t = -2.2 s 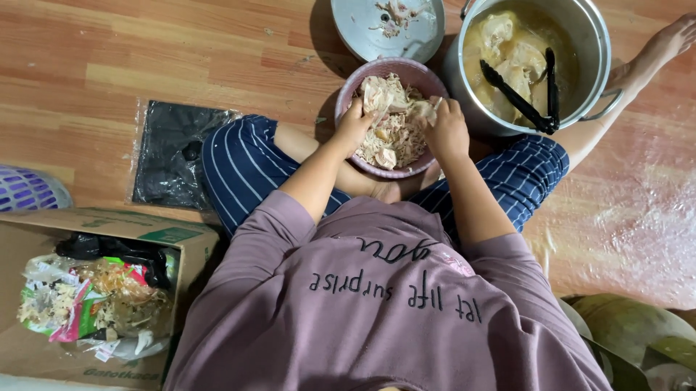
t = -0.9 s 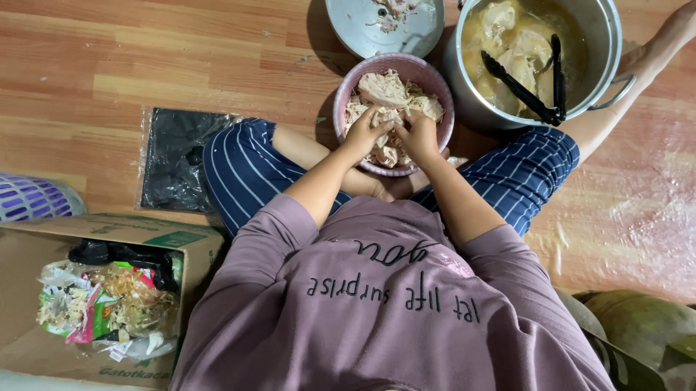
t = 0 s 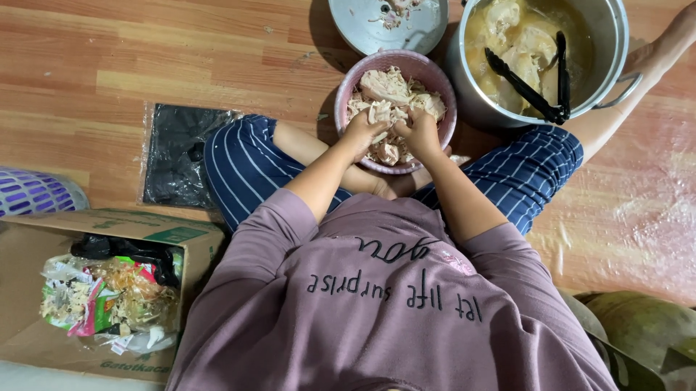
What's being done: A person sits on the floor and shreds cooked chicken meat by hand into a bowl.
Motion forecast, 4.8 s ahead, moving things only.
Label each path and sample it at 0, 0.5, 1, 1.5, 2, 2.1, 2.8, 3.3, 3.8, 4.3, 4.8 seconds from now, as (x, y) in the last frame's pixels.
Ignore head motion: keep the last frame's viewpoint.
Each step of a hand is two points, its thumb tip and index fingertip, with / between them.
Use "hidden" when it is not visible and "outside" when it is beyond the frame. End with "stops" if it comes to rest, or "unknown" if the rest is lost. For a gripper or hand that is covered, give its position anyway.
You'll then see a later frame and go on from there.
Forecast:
left hand: (386, 128)/(380, 115) (388, 115)/(375, 97) (391, 122)/(383, 113) (382, 122)/(376, 111) (388, 124)/(385, 113) (385, 126)/(381, 111) (387, 125)/(378, 113) (382, 118)/(373, 109) (394, 122)/(381, 119) (379, 111)/(373, 108) (386, 117)/(380, 110)
right hand: (398, 125)/(405, 124) (403, 123)/(394, 112) (396, 124)/(398, 119) (398, 121)/(403, 125) (413, 114)/(412, 114) (405, 118)/(401, 116) (413, 116)/(409, 115) (390, 133)/(393, 124) (402, 118)/(403, 118) (412, 119)/(414, 115) (394, 120)/(396, 110)

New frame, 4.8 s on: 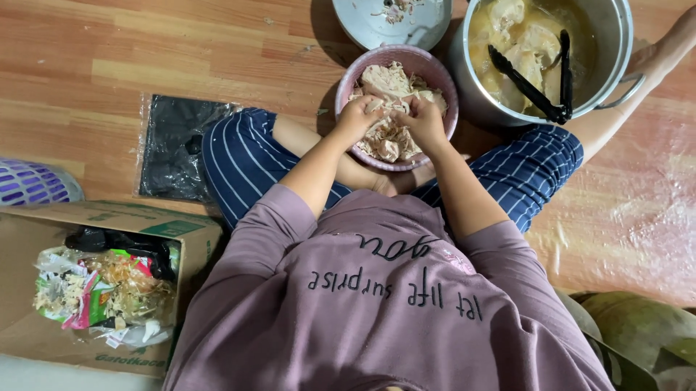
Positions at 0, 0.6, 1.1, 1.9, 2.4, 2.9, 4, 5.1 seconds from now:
small cooked chicken piece: hidden hidden hidden (395, 99) (387, 112) (381, 112) stops
left hand: (387, 114)/(382, 107) (382, 113)/(377, 98) (382, 104)/(374, 90) (381, 105)/(369, 89) (388, 121)/(385, 110) (389, 131)/(383, 109) (383, 121)/(386, 104) (392, 120)/(380, 109)
right hand: (396, 117)/(398, 107) (412, 101)/(407, 99) (393, 105)/(393, 105) (389, 117)/(404, 119) (412, 116)/(407, 115) (400, 128)/(400, 118) (393, 125)/(393, 117) (404, 125)/(409, 118)

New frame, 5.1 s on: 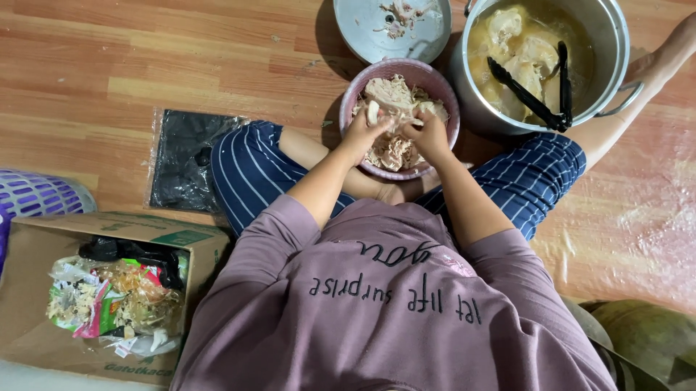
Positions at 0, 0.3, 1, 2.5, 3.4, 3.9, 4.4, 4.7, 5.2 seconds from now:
left hand: (392, 124)/(380, 114) (391, 130)/(391, 124) (385, 117)/(383, 110) (394, 124)/(390, 124) (394, 124)/(393, 113) (394, 130)/(393, 118) (390, 126)/(384, 111) (389, 126)/(385, 111) (388, 129)/(388, 116)
right hand: (404, 130)/(408, 122) (400, 129)/(408, 117) (407, 127)/(406, 120) (397, 128)/(400, 127) (400, 126)/(404, 129) (424, 114)/(419, 113) (401, 130)/(402, 133) (403, 128)/(407, 124) (403, 127)/(403, 123)

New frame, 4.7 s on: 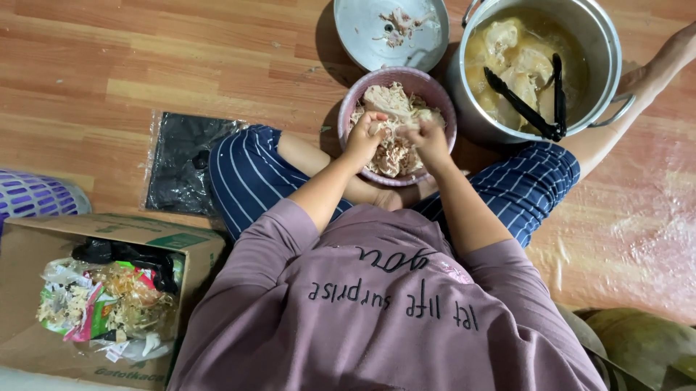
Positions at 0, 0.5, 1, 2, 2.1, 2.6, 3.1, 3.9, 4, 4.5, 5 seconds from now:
small cooked chicken piece: (385, 127) (383, 126) (376, 125) (378, 123) (376, 123) (377, 121) (377, 121) (382, 119) (382, 121) (379, 121) (373, 119)
left hand: (388, 132)/(384, 117) (388, 135)/(387, 122) (388, 127)/(384, 117) (392, 131)/(389, 118) (390, 128)/(384, 119) (391, 130)/(385, 122) (378, 132)/(375, 125) (386, 127)/(381, 120) (383, 127)/(378, 126) (382, 126)/(379, 132) (379, 124)/(376, 124)
right hand: (402, 135)/(406, 130) (402, 133)/(402, 129) (410, 128)/(409, 122) (414, 125)/(411, 121) (401, 132)/(398, 126) (400, 134)/(403, 128) (408, 130)/(401, 124) (393, 131)/(398, 127) (396, 134)/(400, 132) (406, 127)/(400, 127) (409, 129)/(407, 121)

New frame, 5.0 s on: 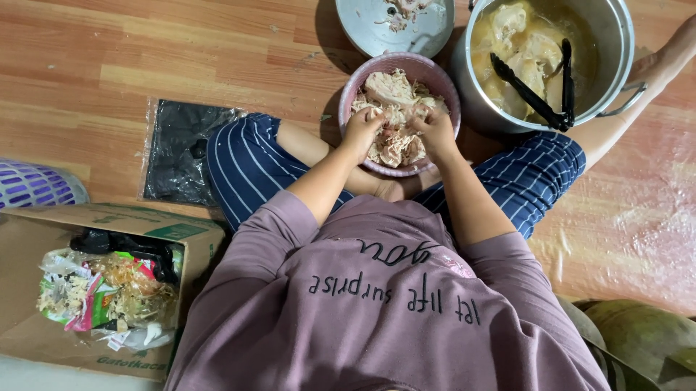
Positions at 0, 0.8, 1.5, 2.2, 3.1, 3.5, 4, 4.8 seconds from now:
small cooked chicken piece: (376, 112) (381, 112) (379, 114) (388, 120) (380, 118) (387, 119) (382, 119) (392, 115)
left hand: (381, 116)/(379, 116) (387, 117)/(384, 109) (387, 120)/(385, 112) (388, 128)/(386, 122) (383, 125)/(382, 117) (397, 124)/(395, 115) (391, 123)/(384, 110) (391, 122)/(392, 113)
right hand: (413, 122)/(410, 113) (404, 125)/(401, 110) (417, 120)/(411, 112) (399, 130)/(402, 122) (414, 123)/(408, 122) (414, 123)/(408, 116) (399, 129)/(398, 122) (397, 131)/(401, 125)

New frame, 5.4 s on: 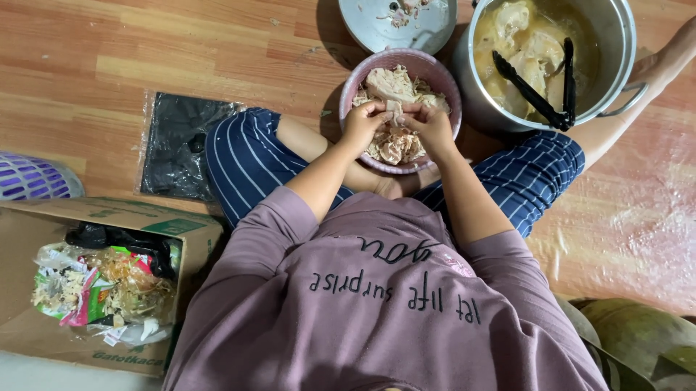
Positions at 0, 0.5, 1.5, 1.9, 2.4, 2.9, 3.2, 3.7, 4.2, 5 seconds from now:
small cooked chicken piece: (394, 111) (391, 112) (382, 112) (384, 112) (385, 115) (379, 115) (389, 114) stops
right hand: (398, 121)/(402, 110) (401, 119)/(401, 109) (410, 120)/(403, 117) (407, 119)/(405, 117) (402, 122)/(403, 122) (419, 111)/(416, 111) (402, 120)/(405, 104) (404, 120)/(404, 121) stops

